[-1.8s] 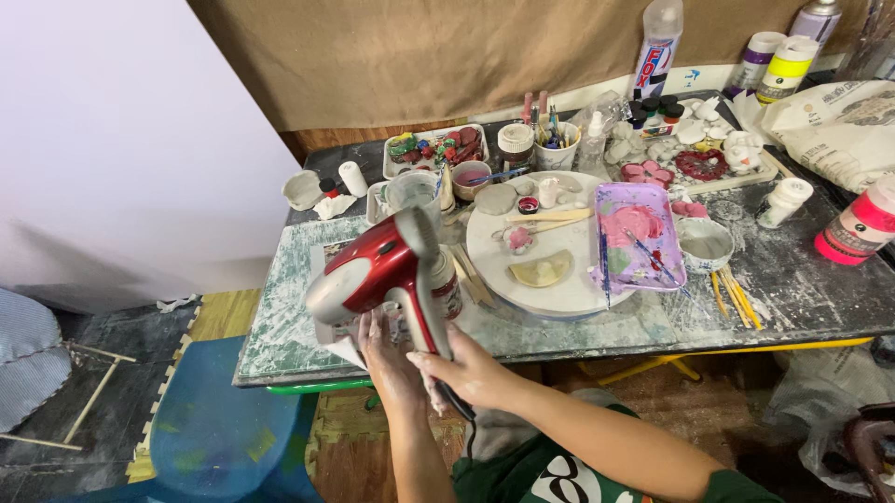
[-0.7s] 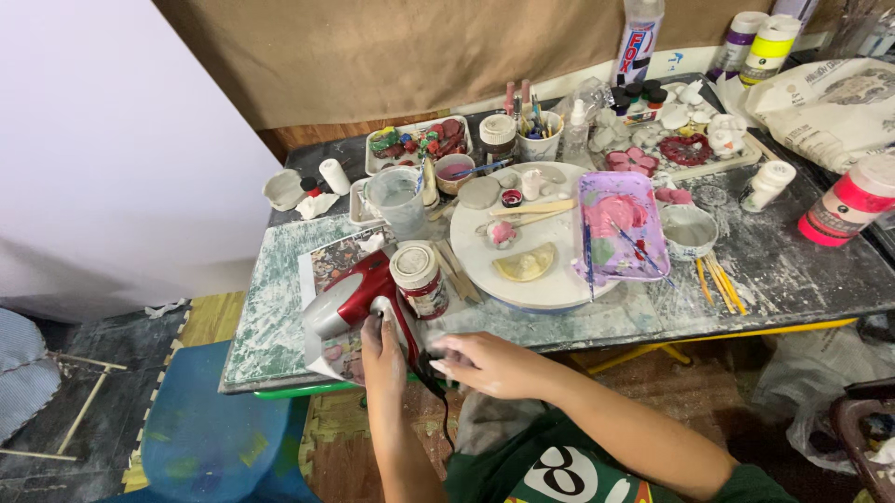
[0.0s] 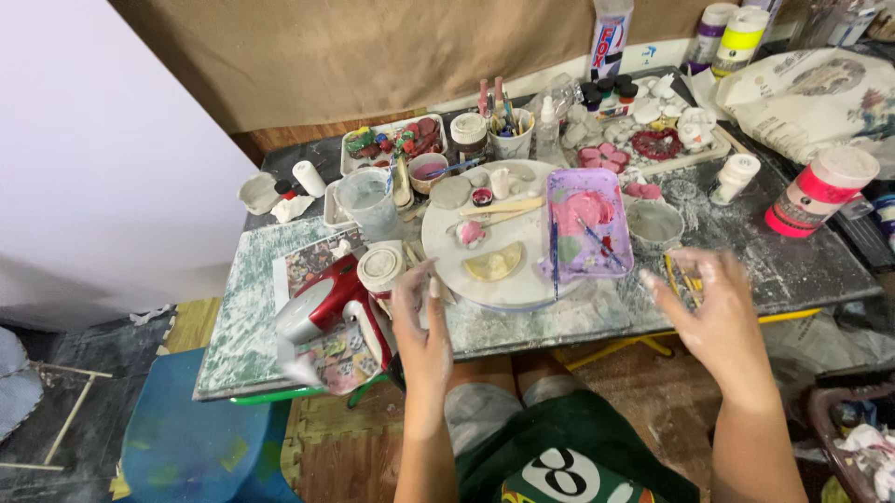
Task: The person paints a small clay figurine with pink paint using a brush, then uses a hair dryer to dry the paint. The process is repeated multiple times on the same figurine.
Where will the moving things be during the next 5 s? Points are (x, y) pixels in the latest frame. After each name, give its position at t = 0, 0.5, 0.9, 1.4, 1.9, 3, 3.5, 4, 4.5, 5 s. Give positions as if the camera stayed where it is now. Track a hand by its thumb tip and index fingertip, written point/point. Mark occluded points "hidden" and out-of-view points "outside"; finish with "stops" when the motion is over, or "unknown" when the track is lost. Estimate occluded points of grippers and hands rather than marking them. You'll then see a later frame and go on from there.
thin blue paintbrush with pink tip: (603, 243) (614, 252) (613, 216) (632, 202) (552, 221) (545, 204) (549, 199) (532, 210) stops
left hand: (434, 289)/(428, 266) (446, 231)/(456, 220) (440, 226)/(450, 218) (430, 223)/(440, 216) (438, 222)/(449, 215) (442, 224)/(451, 216) (443, 226)/(451, 216) (443, 226)/(453, 217) (444, 228)/(454, 219) (447, 234)/(453, 220)
right hand: (653, 283)/(679, 255) (627, 280)/(629, 255) (615, 225)/(610, 209) (636, 204)/(639, 201) (556, 230)/(562, 213) (550, 210)/(550, 199) (555, 204)/(556, 190) (531, 219)/(528, 203) (524, 222)/(517, 202) (525, 216)/(528, 190)

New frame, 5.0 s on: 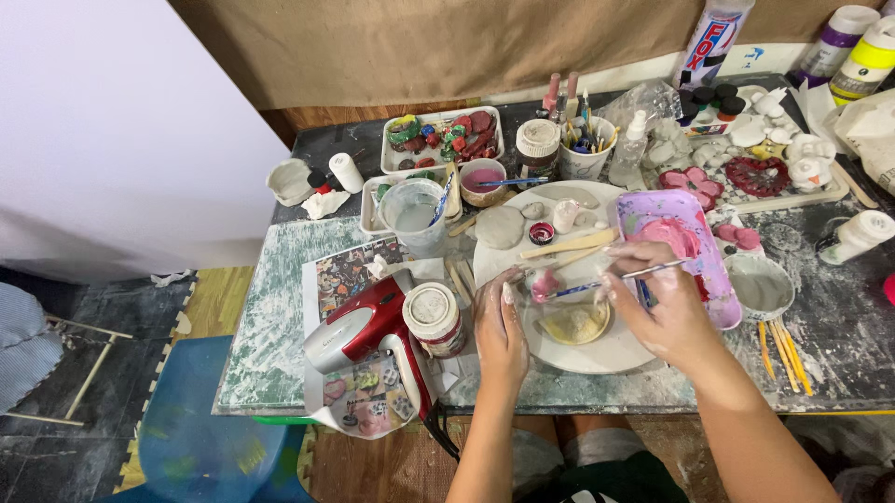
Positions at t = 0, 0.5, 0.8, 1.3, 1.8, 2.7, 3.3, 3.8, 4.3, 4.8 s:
thin blue paintbrush with pink tip: (613, 279) (611, 273) (617, 277) (624, 267) (615, 329) (612, 340) (632, 348) (635, 362) (624, 335) (623, 334)
right hand: (609, 283)/(619, 253) (614, 276)/(621, 246) (617, 278)/(627, 248) (626, 272)/(640, 243) (619, 332)/(627, 322) (616, 350)/(621, 338) (624, 347)/(628, 340) (621, 352)/(619, 347) (627, 338)/(637, 329) (627, 337)/(633, 328)

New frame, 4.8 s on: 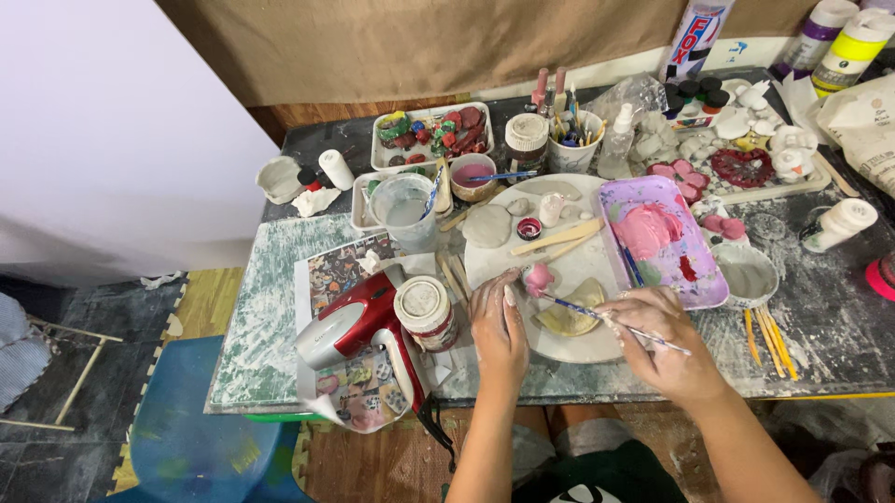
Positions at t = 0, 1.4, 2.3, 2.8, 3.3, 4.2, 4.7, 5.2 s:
thin blue paintbrush with pink tip: (613, 323) (603, 311) (622, 298) (639, 273) (614, 305) (682, 295) (658, 302) (621, 304)
left hand: (507, 297)/(514, 273) (507, 296)/(516, 275) (502, 293)/(511, 271) (500, 282)/(511, 265) (502, 282)/(511, 266) (502, 279)/(501, 259) (526, 269)/(526, 248) (525, 264)/(516, 256)
right hand: (617, 326)/(622, 316) (603, 319)/(603, 301) (620, 309)/(616, 287) (644, 278)/(653, 268) (608, 310)/(617, 296) (687, 294)/(702, 283) (660, 298)/(677, 297) (616, 297)/(631, 293)

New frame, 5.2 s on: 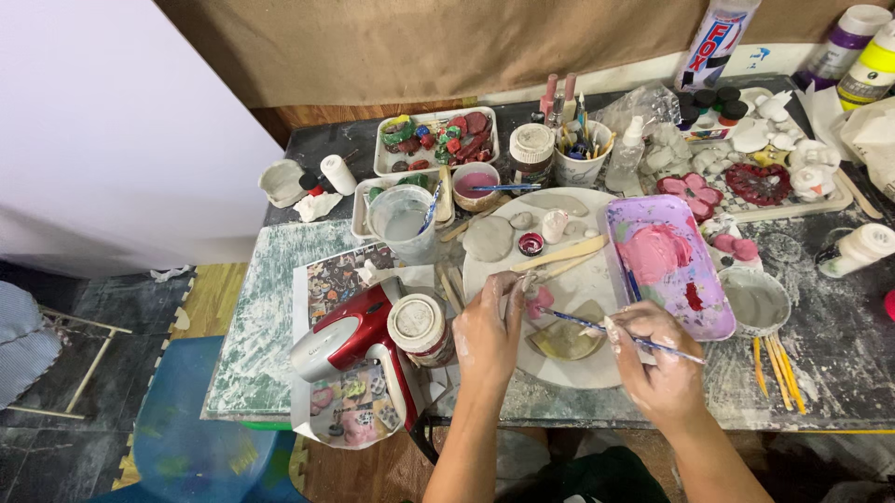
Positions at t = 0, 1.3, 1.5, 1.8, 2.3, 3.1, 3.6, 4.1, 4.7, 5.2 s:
thin blue paintbrush with pink tip: (620, 335) (655, 289) (646, 288) (644, 314) (628, 337) (656, 272) (658, 259) (670, 289) (663, 353) (668, 335)
small pink clay figurine: (538, 299) (544, 300) (547, 300) (548, 304) stops
left hand: (521, 287)/(512, 279) (521, 285)/(516, 278) (525, 283)/(522, 278) (527, 283)/(523, 277) (530, 283)/(526, 277) (531, 277)/(534, 277) (529, 272)/(532, 274) stops
right hand: (615, 327)/(631, 325) (663, 287)/(666, 289) (655, 286)/(656, 287) (642, 312)/(650, 306) (617, 341)/(626, 326) (661, 255)/(674, 274) (668, 241)/(679, 261) (678, 281)/(681, 286) (653, 336)/(669, 347) (677, 334)/(679, 335)

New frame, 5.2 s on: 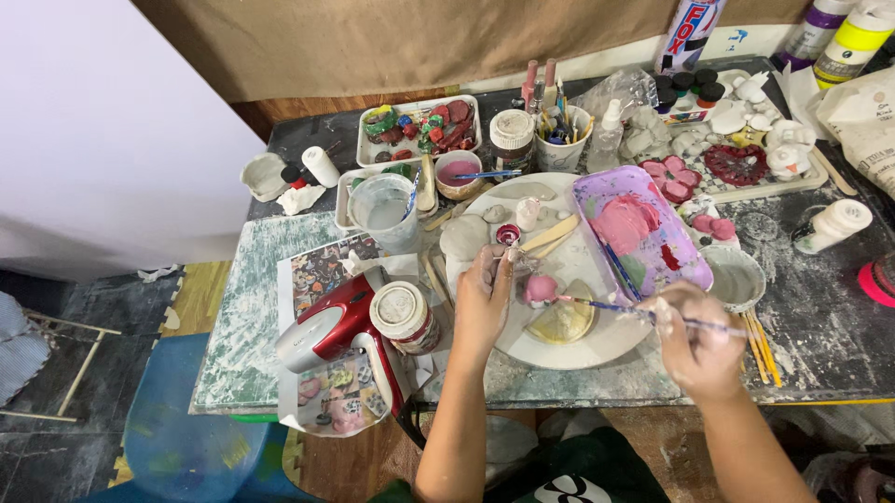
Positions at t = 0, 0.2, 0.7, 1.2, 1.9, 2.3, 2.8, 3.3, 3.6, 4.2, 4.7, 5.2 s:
thin blue paintbrush with pink tip: (649, 316) (644, 287) (645, 272) (649, 291) (662, 280) (662, 273) (656, 284) (629, 304) (629, 311) (652, 300) (637, 296) (655, 273)
right hand: (657, 315)/(659, 315) (643, 284)/(650, 282) (653, 269)/(655, 271) (651, 280)/(652, 280) (664, 274)/(669, 279) (666, 268)/(668, 272) (670, 274)/(672, 282) (628, 300)/(637, 293) (629, 307)/(633, 300) (640, 297)/(649, 289) (637, 292)/(640, 291) (664, 267)/(668, 269)

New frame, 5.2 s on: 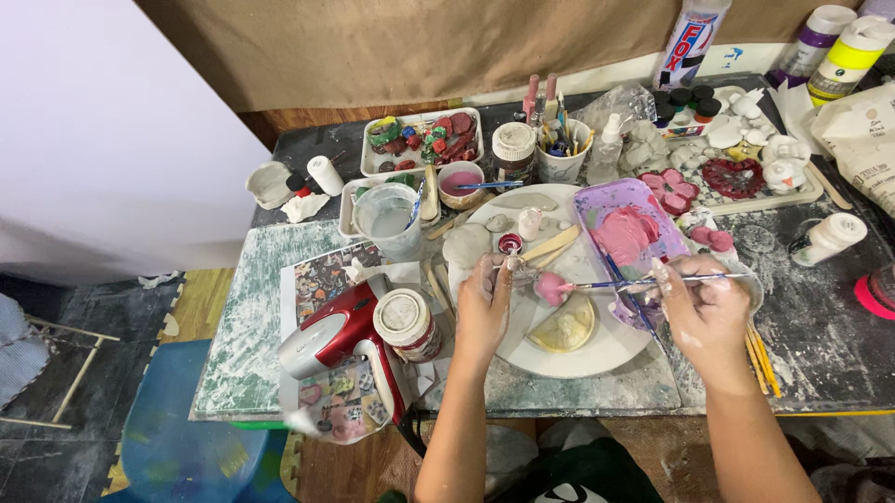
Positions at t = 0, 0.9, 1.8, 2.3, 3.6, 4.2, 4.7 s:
thin blue paintbrush with pink tip: (653, 282) (664, 305) (656, 300) (641, 286) (649, 266) (628, 268) (640, 273)
right hand: (662, 276)/(666, 278) (667, 304)/(675, 303) (662, 291)/(669, 292) (645, 281)/(650, 284) (658, 250)/(668, 264) (632, 255)/(639, 271) (654, 258)/(658, 272)

